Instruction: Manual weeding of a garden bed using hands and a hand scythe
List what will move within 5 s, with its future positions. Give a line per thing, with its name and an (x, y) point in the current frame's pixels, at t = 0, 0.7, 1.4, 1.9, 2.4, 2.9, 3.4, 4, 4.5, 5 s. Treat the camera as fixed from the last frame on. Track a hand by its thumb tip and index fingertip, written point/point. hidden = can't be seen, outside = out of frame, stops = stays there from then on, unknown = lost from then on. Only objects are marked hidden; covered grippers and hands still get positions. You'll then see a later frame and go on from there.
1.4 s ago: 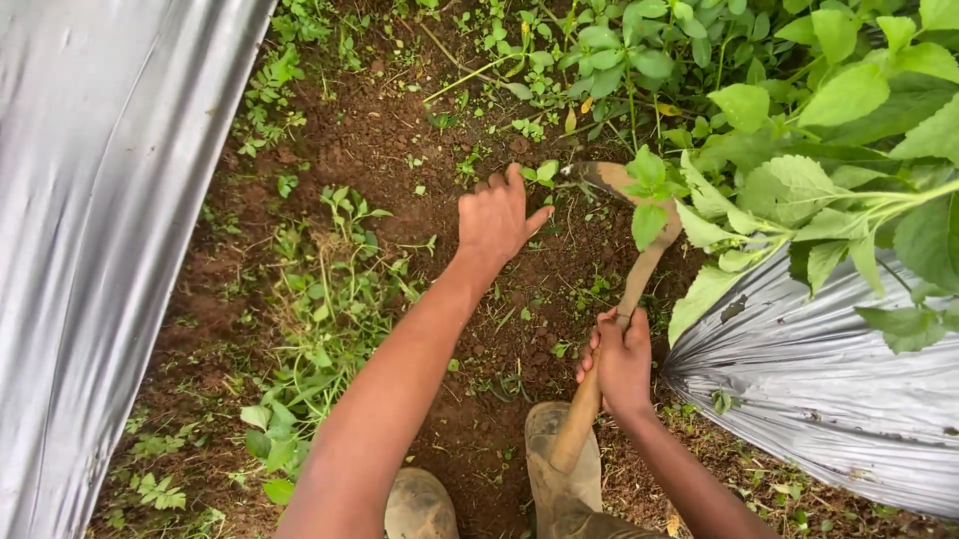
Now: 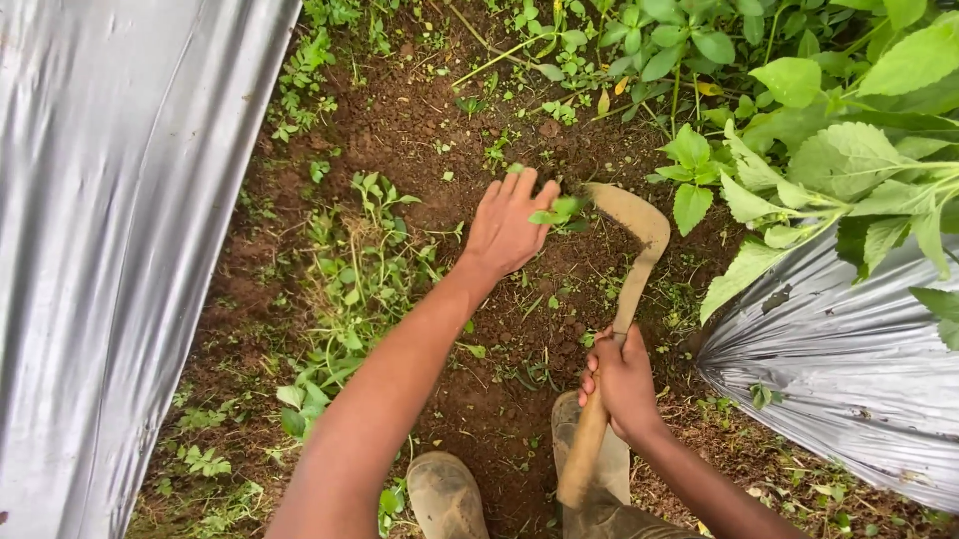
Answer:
hand sickle with wooden handle: (626, 307) (624, 306) (599, 261) (579, 287) (600, 264) (581, 272) (557, 321) (645, 285) (570, 352) (590, 209)
small bunch of leafy weeds: (556, 214) (508, 257) (420, 207) (417, 206) (406, 212) (404, 212) (423, 227) (407, 270) (388, 271) (357, 262)
left hand: (549, 208)/(550, 196) (510, 276)/(525, 245) (445, 237)/(437, 198) (451, 231)/(430, 182) (458, 245)/(441, 186) (449, 241)/(431, 185) (497, 279)/(496, 225) (421, 312)/(430, 287) (474, 314)/(478, 271) (422, 323)/(400, 291)
right hand: (601, 343)/(598, 339) (603, 336)/(597, 334) (587, 278)/(585, 276) (575, 310)/(568, 312) (586, 280)/(582, 275) (569, 292)/(563, 293) (558, 346)/(554, 343) (634, 314)/(626, 313) (579, 374)/(574, 370) (568, 241)/(563, 237)

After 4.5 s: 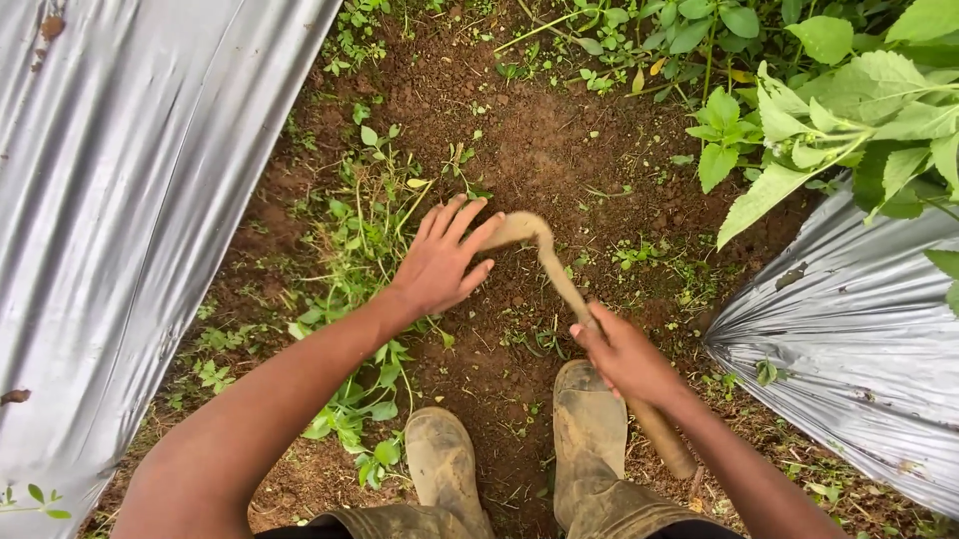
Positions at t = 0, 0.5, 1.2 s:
hand sickle with wooden handle: (580, 310) (616, 164) (663, 222)
small bunch of leafy weeds: (417, 202) (386, 198) (414, 214)
left hand: (491, 262)/(500, 221) (440, 269)/(421, 239) (609, 222)/(629, 187)
right hand: (587, 330)/(582, 329) (591, 193)/(586, 191) (640, 245)/(641, 238)

